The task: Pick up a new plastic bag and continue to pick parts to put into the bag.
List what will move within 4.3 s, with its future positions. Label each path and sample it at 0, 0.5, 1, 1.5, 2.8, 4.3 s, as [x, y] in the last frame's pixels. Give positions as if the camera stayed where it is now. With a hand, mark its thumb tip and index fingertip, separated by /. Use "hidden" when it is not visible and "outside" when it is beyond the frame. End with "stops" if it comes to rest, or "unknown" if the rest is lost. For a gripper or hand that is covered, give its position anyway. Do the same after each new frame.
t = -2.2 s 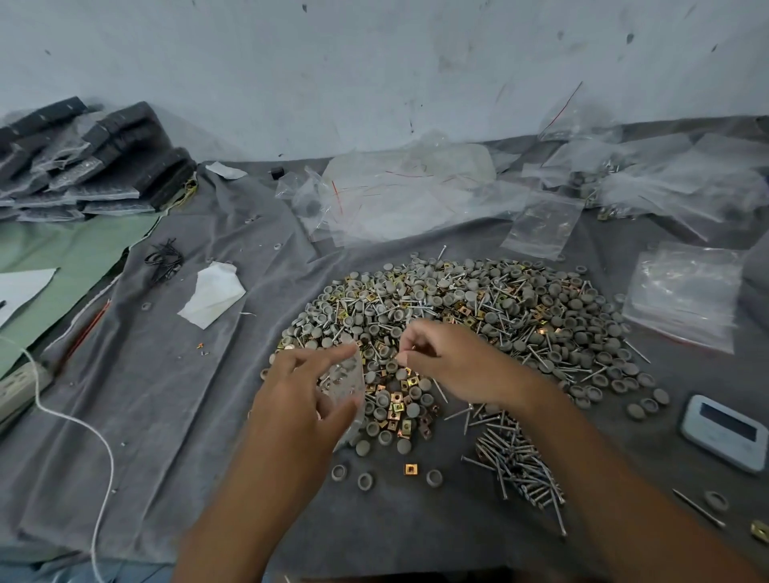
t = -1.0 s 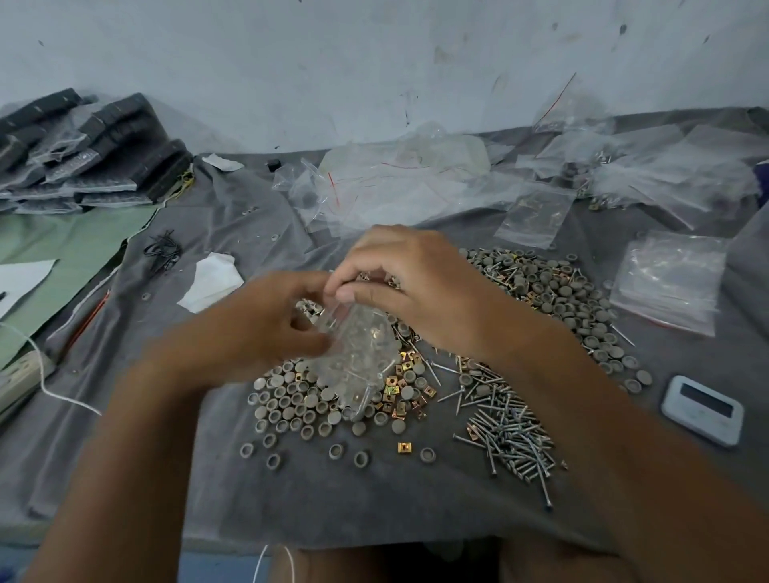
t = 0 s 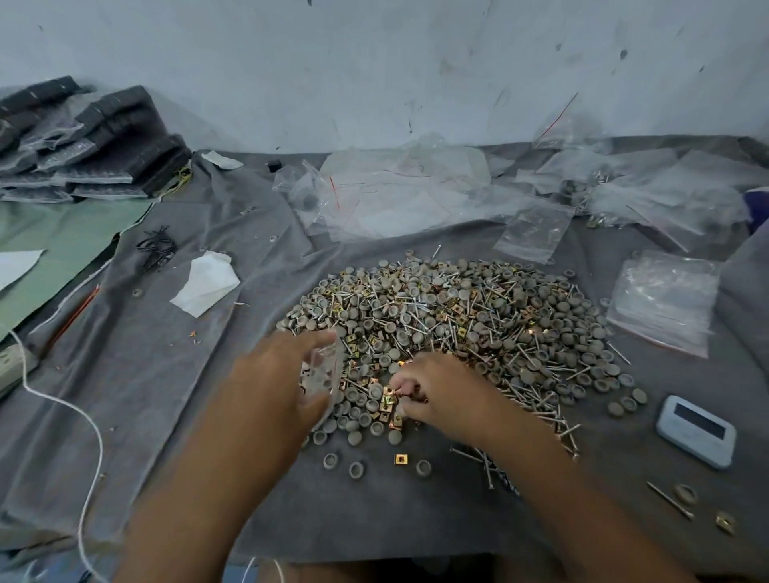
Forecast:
small clear zip bag: [322, 375] [350, 397] [353, 397] [375, 397] [371, 408] [385, 393]
brass square nuts: hidden hidden [411, 355] [390, 353] [396, 363] [431, 357]
left hand: [327, 391]/[343, 330] [363, 418]/[366, 354] [365, 417]/[369, 356] [392, 405]/[387, 355] [374, 369]/[381, 380] [385, 361]/[406, 341]
right hand: [396, 403]/[388, 386] [397, 394]/[390, 367] [400, 360]/[404, 348] [385, 364]/[378, 351] [386, 368]/[388, 357] [410, 366]/[404, 356]

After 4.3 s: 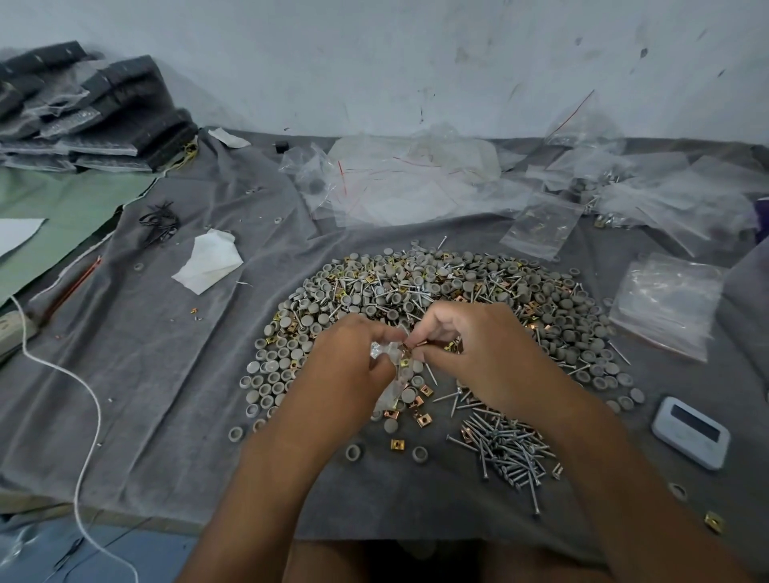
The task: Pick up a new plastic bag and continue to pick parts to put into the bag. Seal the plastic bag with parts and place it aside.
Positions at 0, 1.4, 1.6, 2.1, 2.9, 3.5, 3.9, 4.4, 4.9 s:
small clear zip bag: [387, 379] [386, 378] [383, 378] [381, 354] [427, 319] [431, 320] [427, 320] [438, 327] [430, 338]
brass square nuts: [435, 345] [391, 354] hidden hidden hidden hidden hidden hidden hidden
left hand: [388, 347]/[410, 328] [388, 353]/[404, 332] [381, 352]/[404, 332] [360, 309]/[368, 271] [441, 273]/[409, 259] [423, 288]/[381, 288] [406, 310]/[356, 301] [410, 314]/[352, 302] [417, 323]/[371, 307]
right hand: [414, 353]/[408, 342] [391, 365]/[388, 347] [393, 357]/[389, 349] [397, 301]/[391, 292] [445, 278]/[469, 246] [447, 297]/[465, 252] [447, 296]/[465, 263] [444, 303]/[472, 263] [435, 326]/[466, 290]

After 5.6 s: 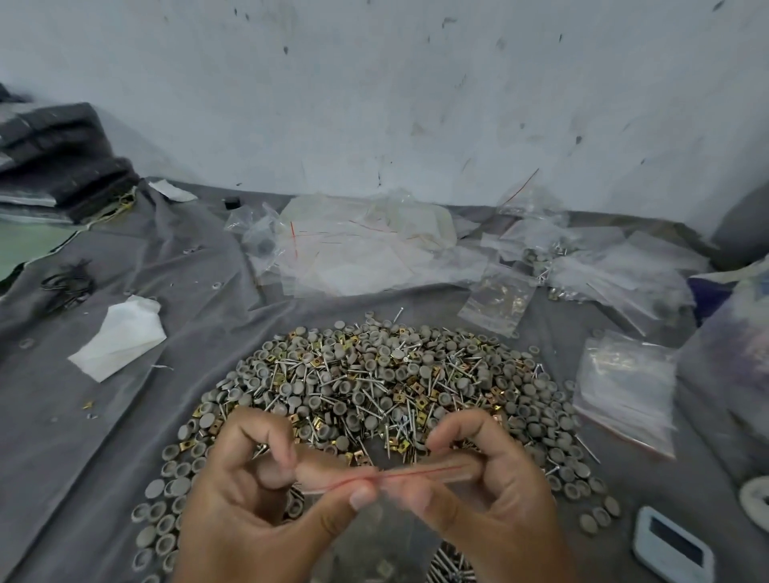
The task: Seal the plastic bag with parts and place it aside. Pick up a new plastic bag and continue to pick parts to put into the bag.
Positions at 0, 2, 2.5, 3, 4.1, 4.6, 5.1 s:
small clear zip bag: hidden [616, 392] [622, 388] [447, 410] [400, 370] [408, 388] [402, 360]
right hand: [405, 526]/[419, 457] [603, 363]/[615, 332] [638, 391]/[624, 391] [425, 398]/[438, 398] [403, 399]/[409, 388] [415, 389]/[424, 376] [408, 402]/[417, 383]

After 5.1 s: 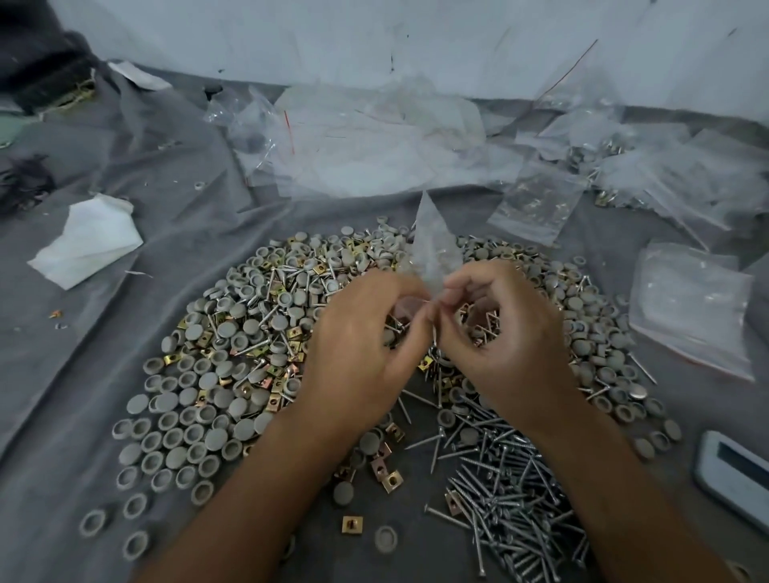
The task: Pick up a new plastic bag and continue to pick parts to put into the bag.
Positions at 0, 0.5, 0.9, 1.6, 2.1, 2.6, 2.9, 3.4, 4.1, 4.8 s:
small clear zip bag: [431, 255] [443, 267] [432, 269] [436, 266] [344, 241] [357, 237] [343, 243] [354, 253] [360, 267] [350, 263]
grey round cap: hidden hidden hidden hidden hidden hidden [418, 256] [398, 269] [377, 275] hidden
left hand: [430, 300]/[429, 292] [421, 305]/[409, 298] [431, 316]/[422, 309] [423, 305]/[415, 310] [319, 270]/[353, 282] [343, 270]/[370, 246] [337, 297]/[382, 252] [389, 285]/[383, 249] [392, 280]/[383, 248] [384, 298]/[378, 249]
right hand: [437, 309]/[449, 285] [470, 282]/[474, 274] [446, 309]/[453, 273] [431, 297]/[461, 267] [438, 296]/[435, 277] [409, 282]/[396, 259] [412, 264]/[420, 248] [384, 284]/[398, 271] [389, 273]/[395, 266] [451, 284]/[451, 272]

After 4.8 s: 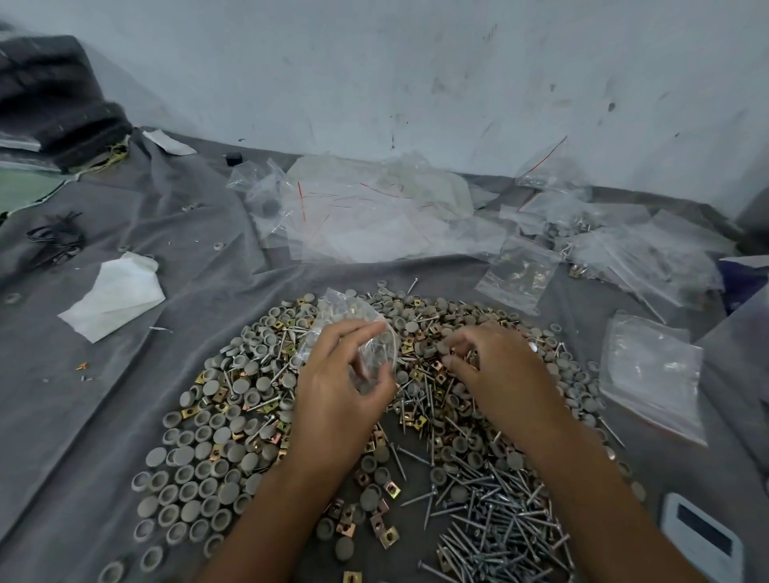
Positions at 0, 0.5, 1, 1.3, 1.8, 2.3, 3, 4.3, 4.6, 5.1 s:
small clear zip bag: [358, 334] [355, 337] [372, 338] [387, 361] [407, 424] [397, 436] [395, 435] [404, 490] [410, 494] [415, 498]
grey round cap: hidden hidden [449, 347] [461, 362] [426, 411] hidden hidden hidden hidden hidden
left hand: [386, 365]/[383, 323] [391, 374]/[386, 329] [402, 377]/[398, 330] [412, 396]/[405, 341] [439, 429]/[425, 377] [424, 457]/[415, 390] [420, 451]/[410, 387] [430, 520]/[421, 452] [435, 523]/[428, 457] [446, 528]/[437, 453]
right hand: [443, 352]/[444, 341] [421, 358]/[424, 343] [448, 348]/[452, 351] [454, 368]/[463, 368] [431, 419]/[439, 412] [444, 363]/[441, 341] [427, 340]/[433, 357] [458, 571]/[467, 536] [468, 550]/[474, 541] [500, 509]/[487, 510]

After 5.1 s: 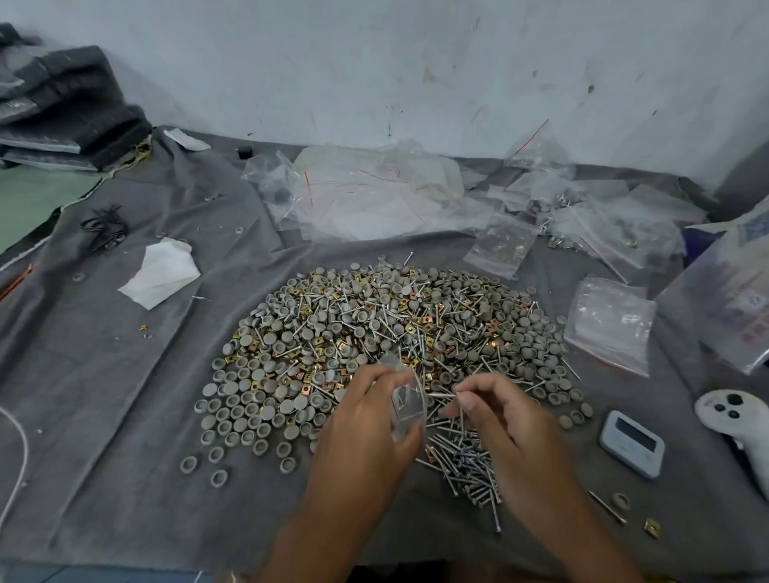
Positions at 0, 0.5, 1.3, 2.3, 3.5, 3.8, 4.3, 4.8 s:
small clear zip bag: [405, 399] [408, 401] [406, 401] [405, 399] [410, 408] [416, 407] stops
silver screw: hidden hidden hidden hidden [453, 407] [474, 393] [454, 395] [423, 409]
right hand: [460, 395]/[451, 396] [421, 409]/[403, 378] [445, 451]/[446, 418] [424, 404]/[418, 397] [463, 407]/[463, 407] [478, 372]/[476, 373] [460, 377]/[452, 370] [429, 394]/[435, 365]

